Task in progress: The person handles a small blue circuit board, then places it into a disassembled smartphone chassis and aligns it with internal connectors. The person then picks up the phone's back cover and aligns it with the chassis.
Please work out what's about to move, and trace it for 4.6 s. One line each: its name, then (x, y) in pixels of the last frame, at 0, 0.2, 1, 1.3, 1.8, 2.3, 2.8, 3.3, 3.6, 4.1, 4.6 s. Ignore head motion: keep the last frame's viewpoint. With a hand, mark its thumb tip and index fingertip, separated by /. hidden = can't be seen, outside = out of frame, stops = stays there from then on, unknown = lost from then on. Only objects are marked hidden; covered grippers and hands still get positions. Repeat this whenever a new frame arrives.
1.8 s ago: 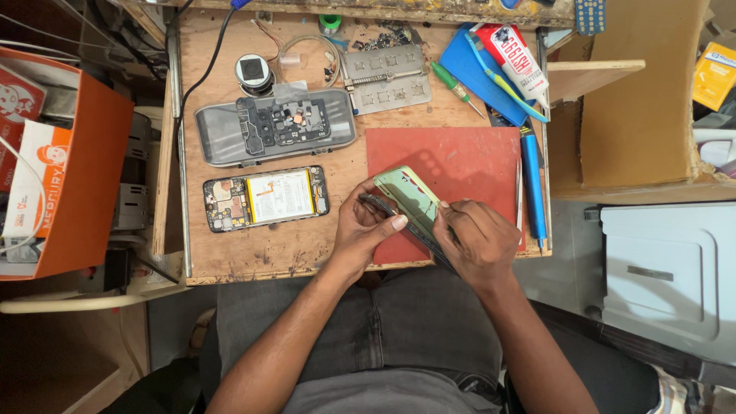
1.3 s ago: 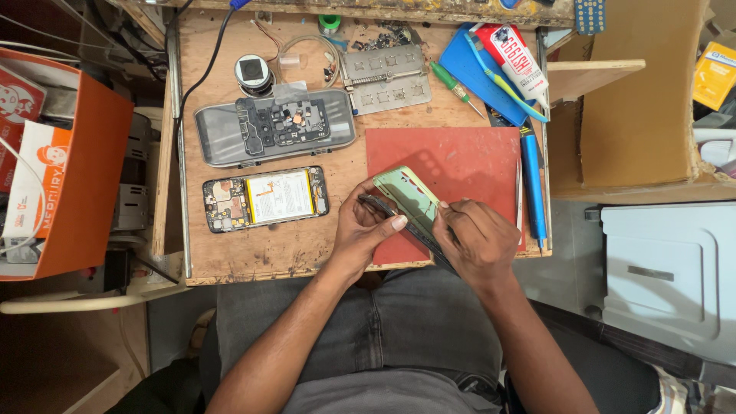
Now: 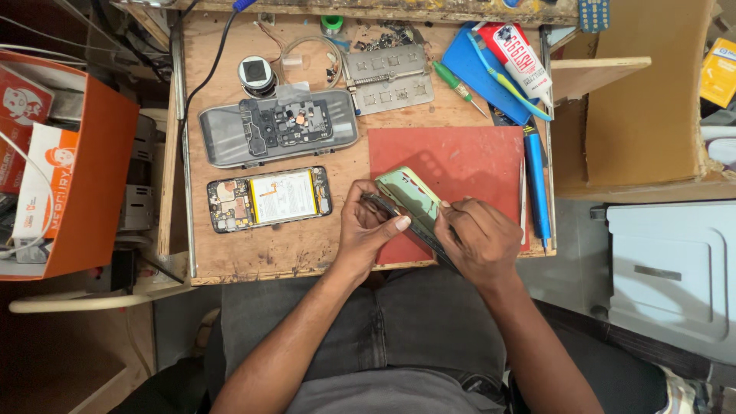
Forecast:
left hand: (407, 219)/(381, 194) (406, 221)/(386, 202) (405, 221)/(385, 205) (405, 220)/(385, 198) (406, 221)/(379, 187) (407, 220)/(389, 176) (406, 222)/(390, 177) (407, 220)/(390, 175) (407, 220)/(390, 175) (405, 219)/(391, 177) (408, 217)/(392, 182)

